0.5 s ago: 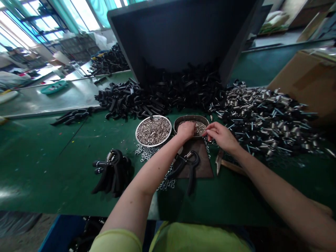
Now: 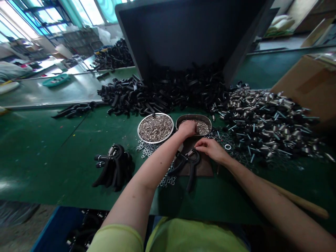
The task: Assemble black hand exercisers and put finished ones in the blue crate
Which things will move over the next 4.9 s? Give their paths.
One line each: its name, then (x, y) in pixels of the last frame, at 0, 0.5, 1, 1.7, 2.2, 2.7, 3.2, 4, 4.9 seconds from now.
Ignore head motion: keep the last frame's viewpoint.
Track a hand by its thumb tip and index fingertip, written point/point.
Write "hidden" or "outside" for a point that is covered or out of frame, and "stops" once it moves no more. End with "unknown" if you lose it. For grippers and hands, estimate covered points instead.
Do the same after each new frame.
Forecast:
black hand exerciser: (189, 164) (188, 163) (188, 164) (192, 165) (192, 164) (192, 164) (192, 165) (188, 163) (104, 163)
wooden-handled hammer: (273, 187) (273, 187) (273, 187) (273, 187) (251, 177) (232, 152) (213, 158) (219, 170) (208, 167)
left hand: (195, 133)/(195, 131) (195, 127)/(194, 128) (192, 150)/(186, 151) (194, 162)/(190, 161) (194, 162)/(190, 161) (194, 162)/(189, 160) (193, 162)/(189, 158) (182, 168)/(180, 167) (104, 163)/(101, 166)
right hand: (196, 148)/(195, 148) (195, 149)/(193, 150) (194, 150)/(193, 150) (196, 151)/(193, 149) (237, 172)/(238, 168) (232, 157)/(225, 145) (215, 158)/(209, 147) (215, 169)/(206, 156) (201, 170)/(198, 161)

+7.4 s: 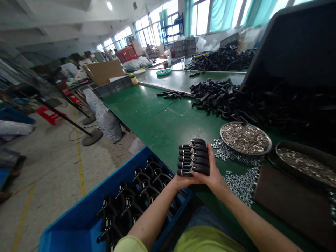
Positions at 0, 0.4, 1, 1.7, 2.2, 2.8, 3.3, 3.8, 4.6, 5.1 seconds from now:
stack of black hand exercisers: (194, 157) (196, 158) (126, 178) (75, 230) hidden hidden hidden hidden hidden hidden
black plastic exerciser handle: hidden hidden hidden hidden hidden hidden hidden hidden (293, 137) (237, 134)
right hand: (192, 171)/(209, 144) (196, 171)/(208, 147) (172, 187)/(174, 159) (174, 187)/(176, 165) (176, 186)/(174, 165) (176, 185)/(174, 170) (269, 208)/(255, 194) outside outside outside

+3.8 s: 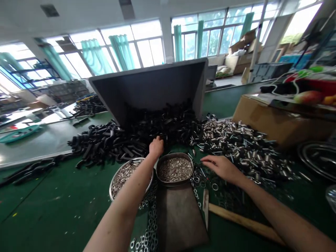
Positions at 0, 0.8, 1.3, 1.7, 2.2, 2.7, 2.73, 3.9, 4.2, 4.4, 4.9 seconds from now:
black plastic exerciser handle: hidden (160, 152) (99, 206) (106, 238) outside outside outside outside outside outside outside
steel coil spring: hidden (198, 155) (197, 209) (183, 243) outside outside outside (181, 245) outside (171, 245) (170, 238)
left hand: (163, 148)/(164, 145) (158, 152)/(163, 152) (98, 197)/(106, 194) (114, 241)/(110, 243) outside/(132, 249) outside outside outside outside outside (163, 245)/outside
right hand: (204, 162)/(199, 162) (196, 158)/(195, 154) (196, 218)/(194, 202) (185, 249)/(181, 228) outside outside outside outside (200, 196)/(199, 197) (208, 187)/(207, 190) (207, 189)/(208, 191)

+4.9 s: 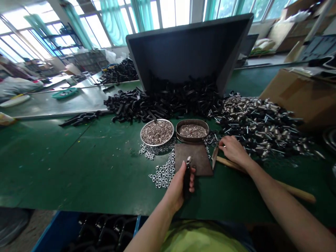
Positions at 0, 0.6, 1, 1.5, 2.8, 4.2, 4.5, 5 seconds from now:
black plastic exerciser handle: (187, 180) (191, 174) (189, 173) (185, 176) (184, 178) (185, 169) stops
steel coil spring: (188, 160) (194, 158) (192, 156) (178, 158) (176, 160) (189, 158) stops
adjustment screw with knob: hidden hidden hidden (220, 124) (189, 167) stops
left hand: (184, 161)/(196, 171) (198, 165)/(198, 173) (184, 156)/(195, 167) (181, 157)/(184, 166) (181, 161)/(182, 167) (193, 177)/(184, 163) stops
right hand: (219, 146)/(219, 148) (196, 165)/(193, 165) (218, 121)/(215, 122) (222, 126)/(220, 124) (188, 166)/(191, 169) (164, 133)/(163, 135) (161, 131)/(161, 133) (188, 154)/(184, 152)

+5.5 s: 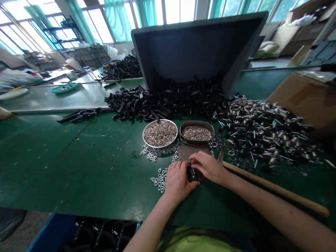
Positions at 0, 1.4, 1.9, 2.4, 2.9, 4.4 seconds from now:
wooden-handled hammer: (258, 180) (258, 180) (258, 180) (257, 179) (233, 178) hidden
steel coil spring: hidden (189, 158) (195, 158) (197, 163) (196, 165) hidden
adjustment screw with knob: (194, 174) (182, 163) (193, 168) (195, 176) (194, 175) hidden
left hand: (197, 183)/(190, 165) (179, 159)/(188, 163) (199, 176)/(192, 158) (197, 183)/(189, 166) (197, 184)/(189, 166) (131, 126)/(129, 124)
right hand: (194, 161)/(191, 161) (195, 164)/(194, 165) (196, 162)/(197, 164) (238, 172)/(242, 170) (225, 172)/(216, 164) unknown

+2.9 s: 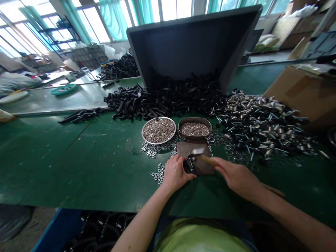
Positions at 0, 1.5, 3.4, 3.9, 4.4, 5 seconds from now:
heap of black plastic handles: (129, 102) (129, 102) (131, 104) (129, 103) (129, 110) (131, 116)
left hand: (194, 177)/(187, 161) (131, 124)/(128, 123) (103, 90)/(103, 93) (108, 89)/(113, 95) (106, 101)/(112, 104) (92, 109)/(96, 113)

